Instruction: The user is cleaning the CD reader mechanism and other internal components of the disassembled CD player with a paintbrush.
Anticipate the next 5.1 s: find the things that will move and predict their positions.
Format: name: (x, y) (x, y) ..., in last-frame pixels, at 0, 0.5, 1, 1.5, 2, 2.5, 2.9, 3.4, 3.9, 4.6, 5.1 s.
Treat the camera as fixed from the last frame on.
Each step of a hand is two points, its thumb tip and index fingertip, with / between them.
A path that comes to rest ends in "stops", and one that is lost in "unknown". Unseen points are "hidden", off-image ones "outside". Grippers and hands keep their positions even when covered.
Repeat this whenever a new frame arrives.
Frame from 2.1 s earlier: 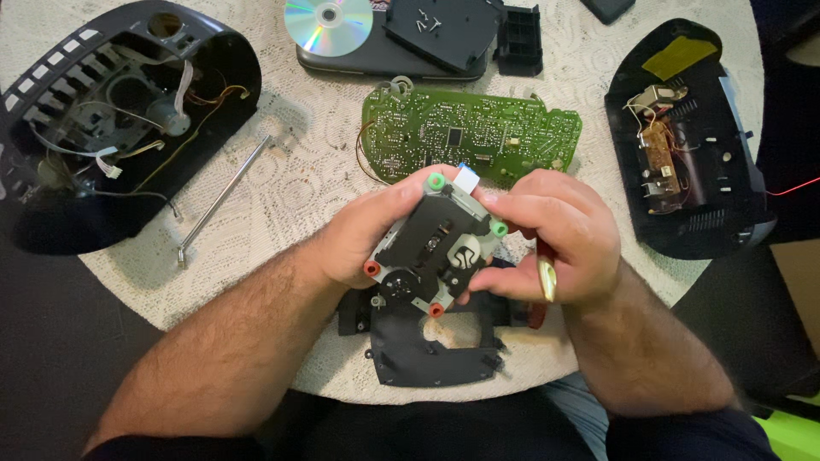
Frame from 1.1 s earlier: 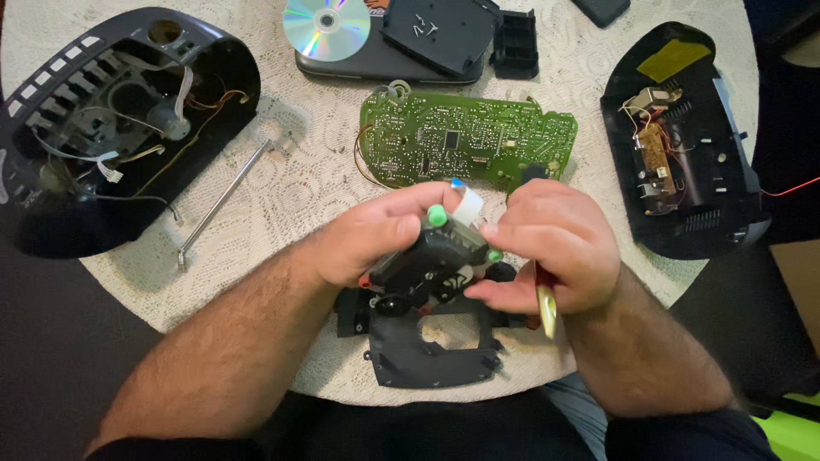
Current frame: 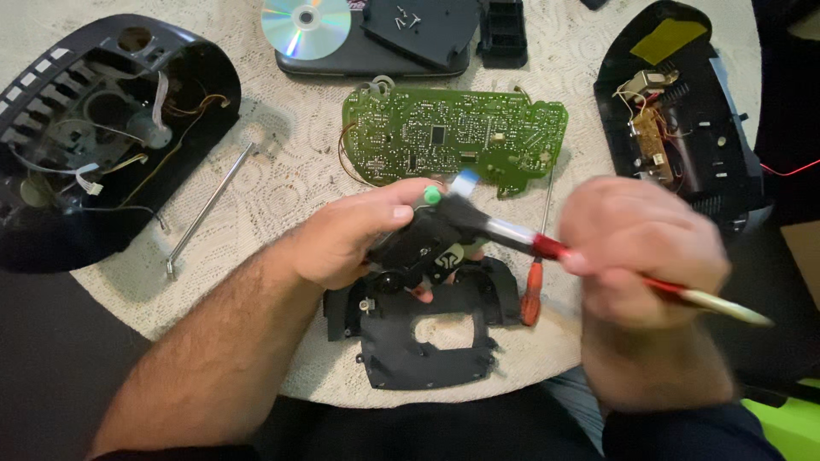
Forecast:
CD reader mechanism: (423, 246) (424, 264) (463, 224) (402, 204) (395, 182) (384, 173) (384, 182) (393, 195) (397, 194) (391, 172) (375, 196)
red-handled paintbrush: (579, 260) (464, 209) (560, 141) (566, 129) (601, 283) (574, 300) (537, 309) (594, 248) (545, 329) (614, 252) (614, 256)
left hand: (414, 210)/(471, 209) (406, 241)/(448, 248) (417, 331)/(459, 154) (398, 267)/(421, 144) (363, 206)/(416, 110) (360, 218)/(404, 105) (373, 246)/(407, 116) (383, 267)/(413, 126) (384, 268)/(416, 128) (375, 217)/(392, 95) (334, 169)/(415, 121)
right hand: (601, 262)/(577, 274) (490, 335)/(479, 259) (490, 296)/(565, 182) (550, 232)/(568, 156) (664, 341)/(609, 294) (574, 326)/(581, 308) (534, 319)/(532, 298) (573, 265)/(571, 265) (552, 332)/(539, 323) (595, 261)/(608, 301) (625, 274)/(607, 261)

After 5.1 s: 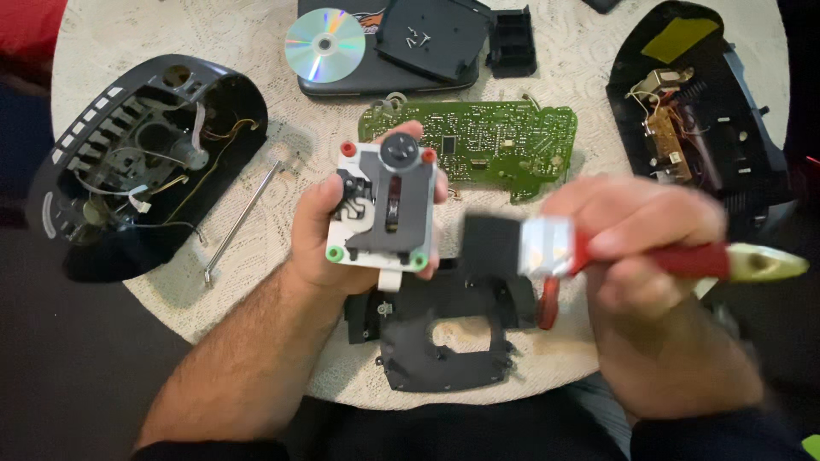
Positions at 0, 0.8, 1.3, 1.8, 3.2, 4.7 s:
CD reader mechanism: (383, 205) (404, 235) (391, 230) (403, 242) (477, 218) (440, 217)
red-handled paintbrush: (609, 252) (567, 296) (585, 262) (631, 216) (588, 166) (598, 203)
left hand: (343, 182)/(419, 133) (370, 198)/(425, 178) (364, 197)/(422, 171) (382, 215)/(435, 189) (482, 265)/(344, 133) (423, 267)/(437, 154)
right hand: (619, 270)/(603, 258) (564, 296)/(558, 296) (560, 283)/(558, 277) (636, 237)/(633, 210) (490, 287)/(550, 203) (590, 211)/(574, 190)

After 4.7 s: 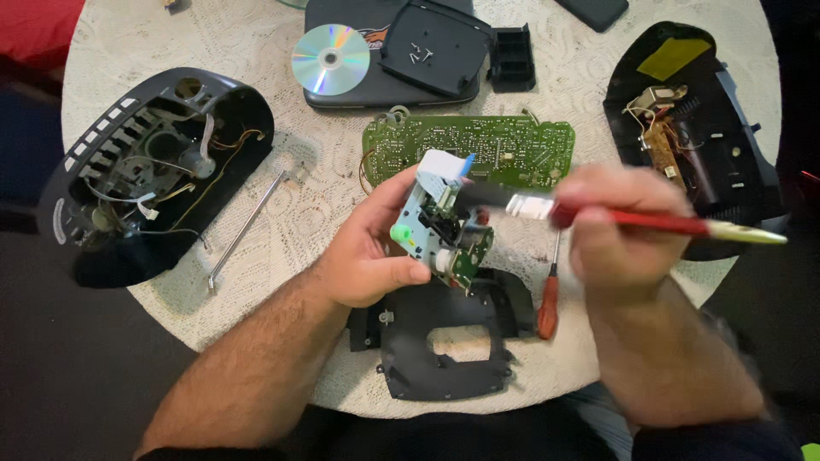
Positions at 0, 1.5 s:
red-handled paintbrush: (596, 215) (596, 275)
left hand: (427, 275)/(441, 167) (437, 285)/(466, 187)
right hand: (588, 223)/(573, 203) (579, 278)/(561, 256)

